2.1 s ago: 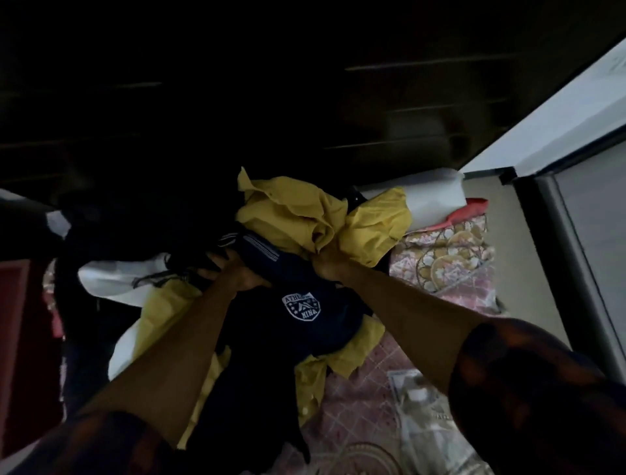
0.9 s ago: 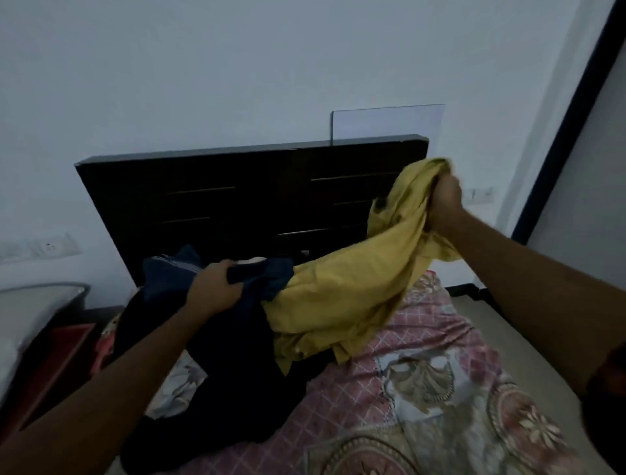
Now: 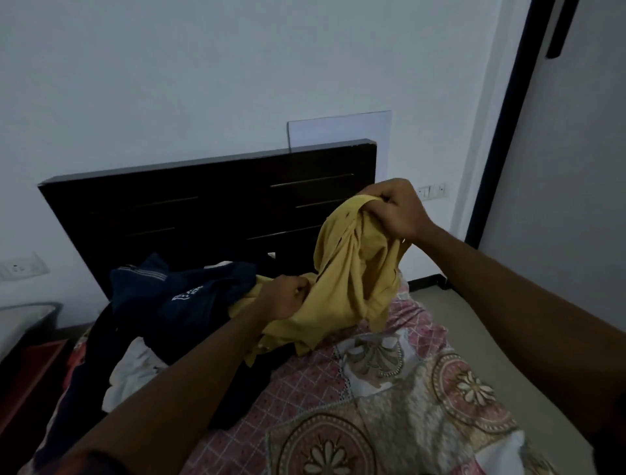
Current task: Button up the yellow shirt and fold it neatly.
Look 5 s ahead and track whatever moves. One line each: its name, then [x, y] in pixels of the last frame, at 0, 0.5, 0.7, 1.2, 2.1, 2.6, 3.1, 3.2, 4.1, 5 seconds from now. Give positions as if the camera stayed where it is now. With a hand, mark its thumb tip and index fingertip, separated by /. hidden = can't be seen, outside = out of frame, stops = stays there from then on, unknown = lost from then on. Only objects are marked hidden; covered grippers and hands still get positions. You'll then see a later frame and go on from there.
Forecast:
yellow button-up shirt: [342, 279] [357, 329] [356, 341] [369, 322] [353, 377] [368, 368] [356, 319] [356, 279] [359, 299] [333, 433]
navy sweatshirt with white crest: [181, 306] [181, 306] [181, 306] [181, 306] [202, 314] [203, 332] stops
left hand: [305, 290]/[306, 298] [339, 342]/[337, 346] [343, 320]/[343, 328] [414, 351]/[407, 371] [202, 291]/[209, 279] [332, 281]/[331, 276] [314, 194]/[328, 207] [324, 136]/[351, 151] [282, 243]/[287, 242] [285, 412]/[283, 394]
right hand: [360, 198]/[347, 202] [419, 346]/[416, 338] [378, 355]/[377, 334] [416, 298]/[419, 302] [388, 280]/[386, 277] [346, 276]/[339, 260] [415, 224]/[402, 230] [423, 156]/[401, 162] [435, 221]/[429, 237] [323, 409]/[334, 398]

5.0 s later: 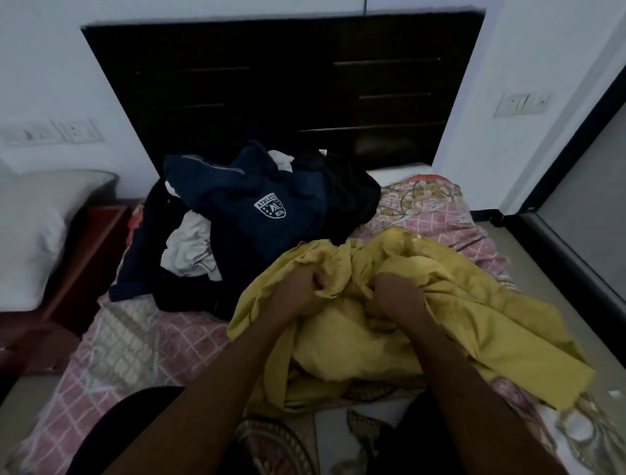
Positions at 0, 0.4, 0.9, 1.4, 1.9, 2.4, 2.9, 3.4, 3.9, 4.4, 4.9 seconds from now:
left hand: [324, 297]/[323, 283] [321, 227]/[317, 227] [340, 283]/[326, 269] [317, 228]/[342, 242] [327, 248]/[320, 248] [351, 266]/[362, 251] [368, 267]/[369, 270] [332, 246]/[330, 245] [345, 263]/[340, 263] [353, 258]/[346, 258] [346, 259]/[343, 261]
right hand: [360, 302]/[372, 296] [384, 225]/[375, 246] [363, 271]/[358, 259] [331, 292]/[345, 269] [328, 291]/[345, 285] [379, 266]/[380, 274] [360, 278]/[363, 288] [375, 256]/[377, 269] [346, 260]/[359, 274] [354, 258]/[357, 271] [355, 258]/[357, 260]

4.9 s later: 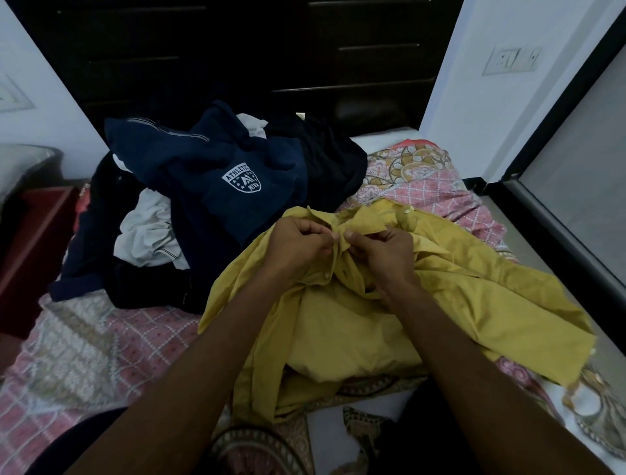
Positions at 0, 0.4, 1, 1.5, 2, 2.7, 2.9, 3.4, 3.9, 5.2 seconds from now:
yellow button-up shirt: [364, 304] [363, 306] [361, 306] [362, 308] [361, 310] [358, 310] [352, 312] [352, 312] [354, 314] [371, 303]
left hand: [335, 237]/[332, 239] [333, 237]/[334, 242] [328, 238]/[332, 241] [328, 237]/[330, 241] [322, 230]/[333, 236] [331, 231]/[335, 227] [324, 235]/[332, 235] [324, 232]/[327, 233] [326, 237]/[334, 239] [350, 255]/[343, 236]
right hand: [346, 234]/[348, 238] [339, 234]/[345, 244] [337, 241]/[340, 228] [337, 240]/[338, 226] [331, 235]/[333, 225] [335, 240]/[338, 231] [331, 242]/[331, 233] [329, 242]/[332, 232] [331, 240]/[331, 235] [369, 217]/[368, 216]

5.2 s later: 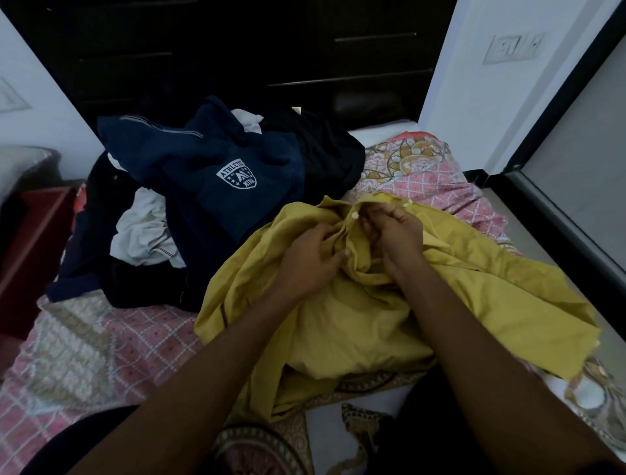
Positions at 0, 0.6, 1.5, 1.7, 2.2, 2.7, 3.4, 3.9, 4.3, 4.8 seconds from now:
left hand: [347, 250]/[340, 231] [341, 223]/[344, 221] [344, 236]/[350, 224] [336, 234]/[336, 221] [324, 225]/[323, 217] [341, 231]/[336, 226] [344, 237]/[344, 230] [339, 228]/[337, 223] stops
right hand: [366, 211]/[365, 210] [361, 231]/[353, 227] [338, 245]/[354, 244] [333, 240]/[355, 251] [369, 241]/[371, 237] [350, 227]/[347, 230] [359, 237]/[353, 237] [351, 242]/[346, 227] [347, 228]/[351, 224] [342, 228]/[347, 218]

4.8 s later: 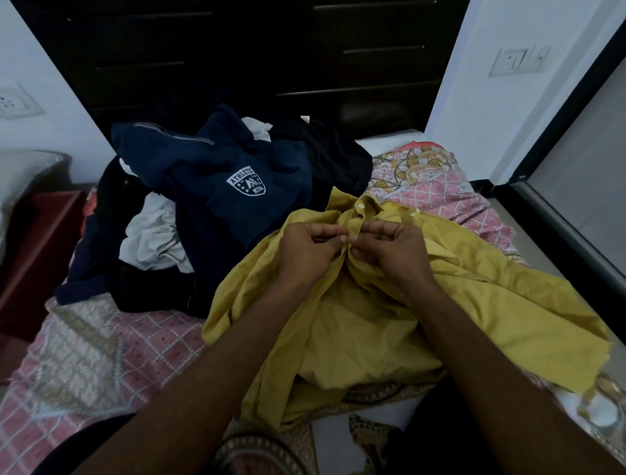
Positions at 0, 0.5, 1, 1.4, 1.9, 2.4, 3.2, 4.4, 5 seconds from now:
left hand: [345, 237]/[344, 229] [344, 237]/[343, 229] [345, 234]/[339, 227] [334, 236]/[320, 221] [334, 232]/[322, 227] [336, 231]/[342, 232] [338, 232]/[350, 240] [304, 200]/[307, 202] [326, 243]/[330, 246]
right hand: [351, 237]/[356, 227] [354, 241]/[354, 227] [347, 237]/[350, 226] [340, 238]/[347, 231] [343, 238]/[345, 241] [346, 235]/[345, 237] [350, 233]/[343, 239] [349, 232]/[348, 232] [391, 208]/[389, 214]

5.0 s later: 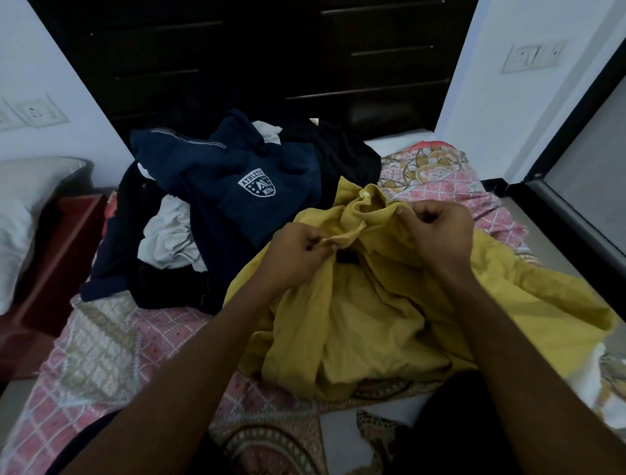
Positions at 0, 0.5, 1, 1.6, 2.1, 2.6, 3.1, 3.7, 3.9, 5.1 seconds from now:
yellow button-up shirt: [391, 292] [386, 292] [391, 290] [374, 303] [374, 307] [372, 297] [368, 299] stops
left hand: [334, 241]/[337, 244] [342, 235]/[341, 239] [357, 259]/[356, 258] [320, 250]/[320, 231] [348, 277]/[344, 264] [340, 232]/[333, 228] [335, 244]/[334, 233] [334, 245]/[338, 236] [335, 243]/[337, 234] [330, 252]/[332, 238]
right hand: [398, 205]/[397, 212] [386, 211]/[385, 219] [401, 207]/[402, 219] [333, 255]/[334, 252] [352, 275]/[350, 271] [358, 215]/[363, 203] [347, 237]/[350, 221] [346, 247]/[345, 230] [345, 245]/[347, 228] [342, 251]/[342, 247]

